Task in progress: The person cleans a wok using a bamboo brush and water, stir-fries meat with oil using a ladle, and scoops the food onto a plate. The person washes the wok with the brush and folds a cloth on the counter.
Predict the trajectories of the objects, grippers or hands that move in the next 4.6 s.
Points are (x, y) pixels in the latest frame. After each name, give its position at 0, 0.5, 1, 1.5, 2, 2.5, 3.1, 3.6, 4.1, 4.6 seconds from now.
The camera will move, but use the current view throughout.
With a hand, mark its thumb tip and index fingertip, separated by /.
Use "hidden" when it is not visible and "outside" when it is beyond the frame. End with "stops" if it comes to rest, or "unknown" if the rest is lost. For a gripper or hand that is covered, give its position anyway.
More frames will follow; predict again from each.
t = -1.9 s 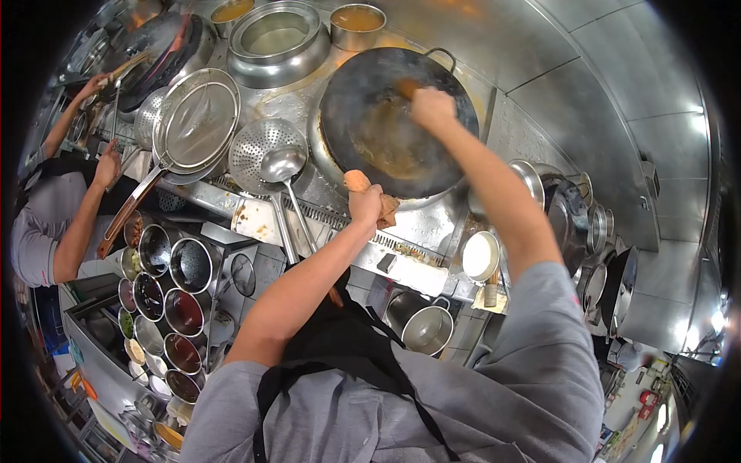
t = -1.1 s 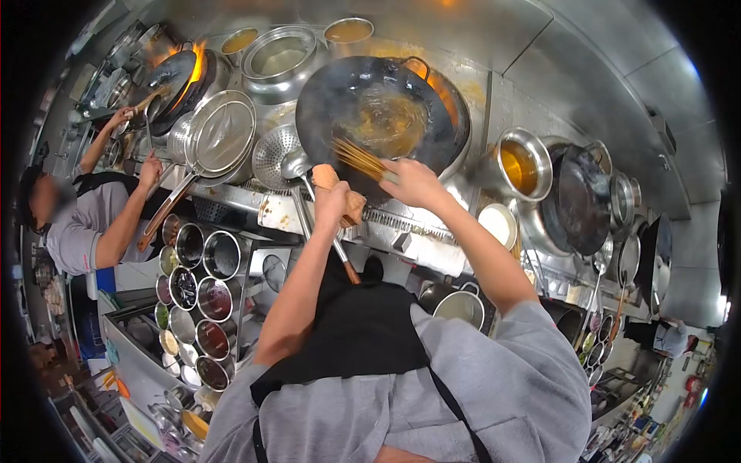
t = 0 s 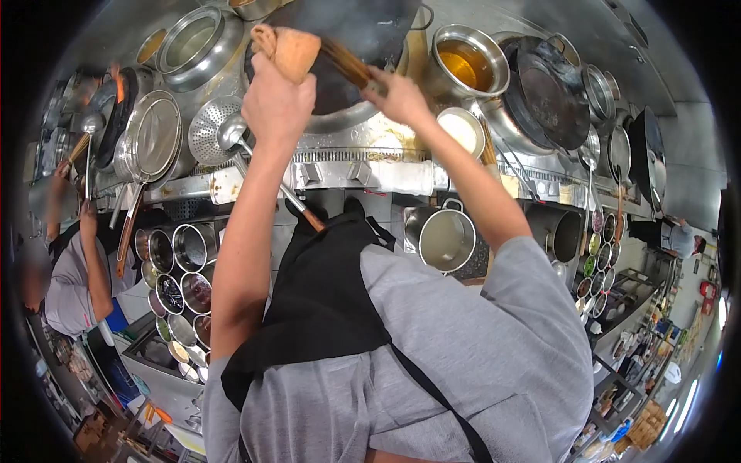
black wok: (342, 41) (312, 57) (316, 47) stops
bamboo wok brush: (351, 67) (399, 126) (394, 146) stops
orange cloth: (287, 52) (268, 132) (259, 135) (200, 201) (187, 193) (214, 185) (249, 148) (273, 194) (293, 144) (310, 173)
long steel ladle: (266, 171) (266, 171) (267, 143) (218, 50) outside (209, 45) (317, 72) (258, 151) (276, 165) (276, 165)
left hand: (306, 75)/(269, 66) (271, 124)/(272, 123) (256, 114)/(275, 122) (198, 216)/(218, 184) (189, 205)/(197, 181) (218, 192)/(226, 171) (253, 141)/(271, 116) (228, 181)/(262, 158) (266, 131)/(280, 120) (287, 142)/(311, 147)
right hand: (365, 92)/(373, 68) (384, 154)/(392, 140) (301, 196)/(297, 189) (193, 58)/(190, 65) (192, 13)/(182, 20) (195, 53)/(190, 57) (333, 111)/(329, 110) (334, 206)/(331, 198) (307, 152)/(306, 120) (361, 134)/(367, 118)

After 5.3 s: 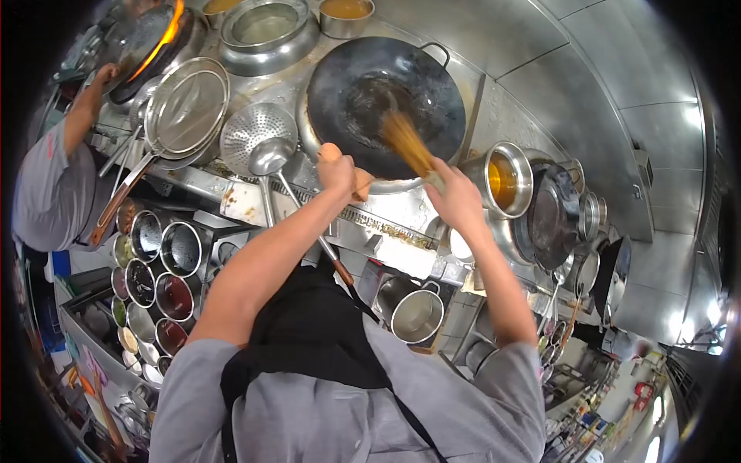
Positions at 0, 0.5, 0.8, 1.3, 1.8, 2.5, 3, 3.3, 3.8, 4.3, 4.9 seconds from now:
black wok: (386, 108) (384, 105) (385, 104) (383, 111) (399, 113) (410, 122) (386, 106) (380, 113) stops
bamboo wok brush: (412, 148) (372, 135) (361, 76) (338, 96) (438, 184) (428, 174) (427, 217) hidden hidden hidden (422, 225)
orange cloth: (346, 171) (347, 171) (347, 172) (337, 177) (352, 147) (360, 160) (348, 172) (342, 203) (251, 410) (263, 462) (252, 448)
long steel ladle: (295, 203) (295, 203) (295, 203) (295, 203) (295, 203) (295, 203) (295, 203) (295, 203) (295, 203) (308, 222) (510, 247)
small steel bowl: hidden hidden hidden hidden hidden hidden hidden outside outside outside (230, 424)
brown meat pieces: hidden hidden hidden hidden hidden hidden hidden outside outside outside (229, 419)
left hand: (351, 160)/(345, 157) (346, 162)/(340, 162) (351, 162)/(347, 163) (342, 166)/(337, 166) (367, 140)/(320, 120) (377, 166)/(346, 141) (355, 163)/(333, 160) (352, 195)/(332, 183) (245, 408)/(245, 398) (260, 459)/(261, 455) (243, 440)/(245, 433)
right hand: (435, 186)/(437, 166) (387, 148)/(387, 142) (370, 92)/(373, 92) (352, 128)/(358, 101) (451, 222)/(458, 198) (426, 207)/(439, 188) (413, 243)/(430, 229) (362, 229)/(367, 209) (253, 369)/(243, 352) (318, 271)/(327, 276) (477, 298)/(478, 296)

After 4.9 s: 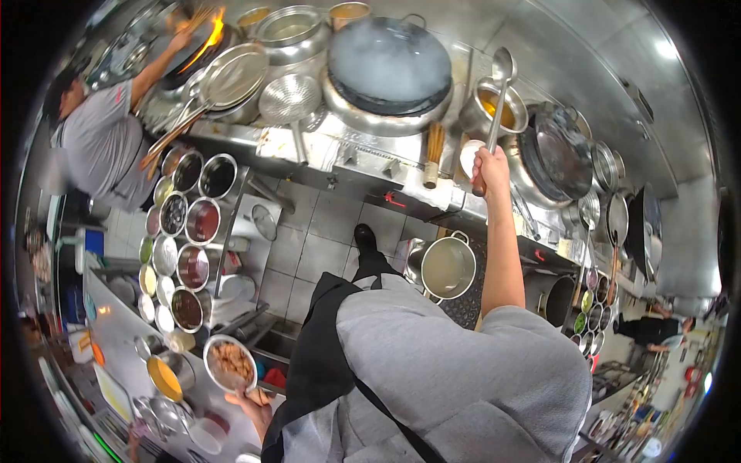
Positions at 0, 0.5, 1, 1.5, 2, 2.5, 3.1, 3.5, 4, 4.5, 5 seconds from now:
orange cloth: (250, 398) (304, 192) (382, 55) (313, 40) (267, 368) (331, 441) (325, 432) (311, 425) (293, 388) (290, 311) (293, 279)
long steel ladle: (497, 113) (524, 134) (456, 90) (443, 71) (255, 193) (205, 435) (213, 458) (217, 460) (210, 426) (384, 133) (434, 90)
small steel bowl: (230, 363) (322, 155) (396, 50) (340, 29) (245, 341) (305, 452) stops
brown meat pieces: (232, 361) (321, 161) (358, 110) (384, 79) stops
left hand: (241, 385)/(246, 379) (311, 172)/(308, 173) (375, 57)/(376, 46) (326, 47)/(311, 44) (256, 358)/(260, 358) (318, 454)/(320, 440) (312, 440)/(313, 431) (296, 431)/(299, 423) (276, 384)/(282, 379) (282, 296)/(286, 296) (291, 261)/(295, 261)
right hand: (478, 150)/(479, 150) (515, 167)/(513, 165) (465, 134)/(463, 131) (454, 117)/(449, 112) (323, 218)/(308, 219) (218, 440)/(222, 436) outside outside (238, 421)/(236, 434) (428, 198)/(418, 189) (441, 134)/(443, 130)

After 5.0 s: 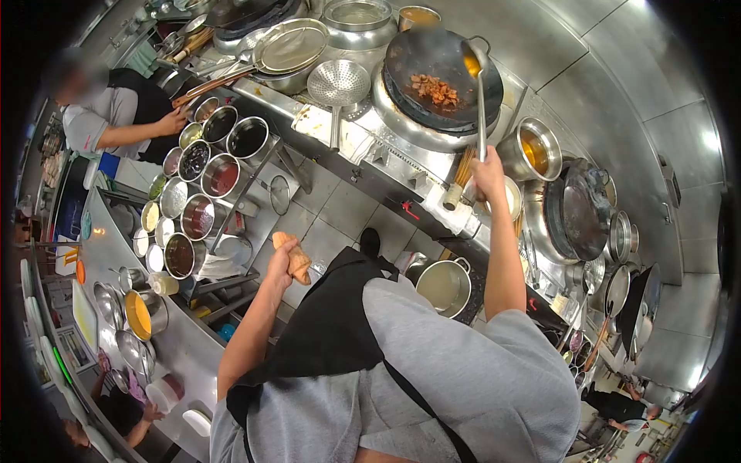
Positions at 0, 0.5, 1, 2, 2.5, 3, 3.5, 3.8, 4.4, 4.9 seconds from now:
orange cloth: (292, 257) (271, 277) (245, 381) (244, 289) (366, 176) (387, 150) (395, 143) (342, 154) (261, 227) (284, 220)
long steel ladle: (480, 116) (376, 134) (161, 376) (433, 131) (466, 117) (461, 107) (445, 99) (442, 91) (423, 99) (425, 100)
left hand: (295, 240)/(298, 240) (270, 263)/(274, 265) (231, 377)/(234, 372) (251, 284)/(242, 270) (378, 173)/(365, 162) (401, 149)/(391, 139) (406, 138)/(399, 129) (347, 162)/(341, 147) (264, 230)/(262, 222) (285, 222)/(284, 212)
right hand: (475, 161)/(479, 157) (419, 199)/(405, 196) (197, 362)/(191, 371) (438, 165)/(446, 162) (458, 149)/(460, 150) (465, 146)/(471, 141) (455, 144)/(458, 146) (443, 128)/(452, 126) (426, 138)/(434, 143) (429, 134)/(439, 135)

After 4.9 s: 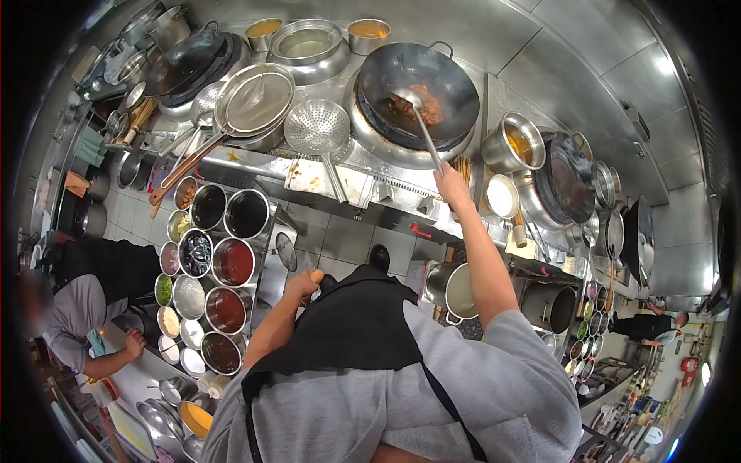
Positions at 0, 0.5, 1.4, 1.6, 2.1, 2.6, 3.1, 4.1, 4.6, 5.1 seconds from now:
orange cloth: (311, 282) (309, 274) (323, 252) (324, 255) (313, 267) (310, 269) (379, 175) (410, 150) (401, 146) (399, 159)
long steel ladle: (425, 134) (449, 129) (442, 135) (446, 130) (434, 133) (447, 134) (452, 130) (466, 144) (488, 111) (439, 129)
brown meat pieces: (419, 106) (409, 120) (420, 107) (423, 102) (429, 103) (425, 99) (451, 102) (435, 99) (428, 98) (436, 87)
left hand: (314, 286)/(307, 274) (315, 282)/(309, 279) (330, 252)/(319, 248) (331, 256)/(318, 247) (320, 268)/(306, 261) (321, 267)/(310, 259) (383, 155)/(386, 162) (411, 137)/(414, 140) (405, 138)/(406, 139) (404, 146)/(411, 152)
right hand: (439, 170)/(445, 166) (462, 159)/(459, 164) (462, 177)/(464, 175) (458, 171)/(461, 173) (449, 166)/(452, 165) (454, 179)/(457, 177) (467, 168)/(469, 164) (501, 188)/(499, 180) (498, 164)/(497, 157) (454, 169)/(460, 162)

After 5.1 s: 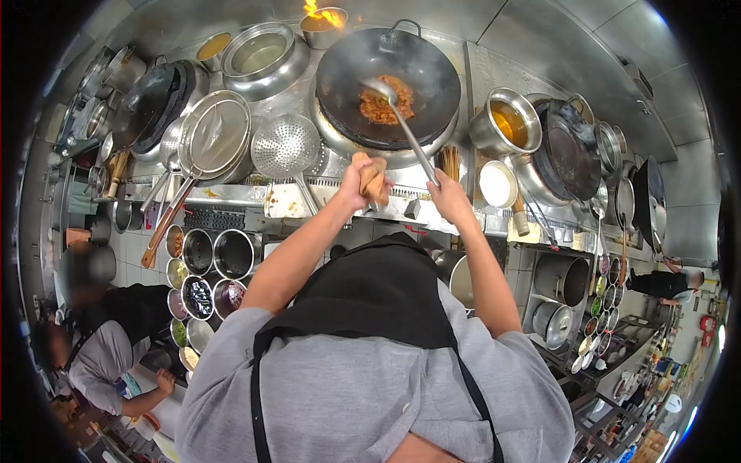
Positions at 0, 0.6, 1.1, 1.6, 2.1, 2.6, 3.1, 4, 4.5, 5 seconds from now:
black wok: (388, 87) (388, 87) (388, 87) (393, 98) (399, 99) (391, 90) (383, 84) stops
orange cloth: (370, 177) (365, 204) (360, 182) (381, 156) (377, 159) (367, 150) (388, 175) (328, 365) (312, 374) (300, 375)
long steel ladle: (409, 135) (408, 133) (425, 143) (432, 162) (441, 153) (453, 99) (409, 135) (390, 134) (390, 134) hidden
brown meat pieces: (387, 101) (386, 100) (387, 101) (389, 109) (388, 107) (368, 95) (383, 97) (371, 104) (371, 104) hidden
left hand: (373, 163)/(383, 165) (368, 192)/(377, 191) (356, 156)/(367, 163) (379, 141)/(390, 143) (374, 145)/(384, 148) (366, 138)/(370, 140) (378, 159)/(393, 159) (322, 355)/(318, 362) (307, 369)/(304, 375) (296, 369)/(289, 372)
right hand: (432, 182)/(439, 170) (431, 175)/(436, 165) (451, 196)/(457, 186) (485, 216)/(485, 202) (492, 199)/(493, 190) (477, 167)/(477, 160) (401, 189)/(405, 176) (396, 256)/(400, 252) (186, 276)/(190, 266) (178, 249)/(180, 245)

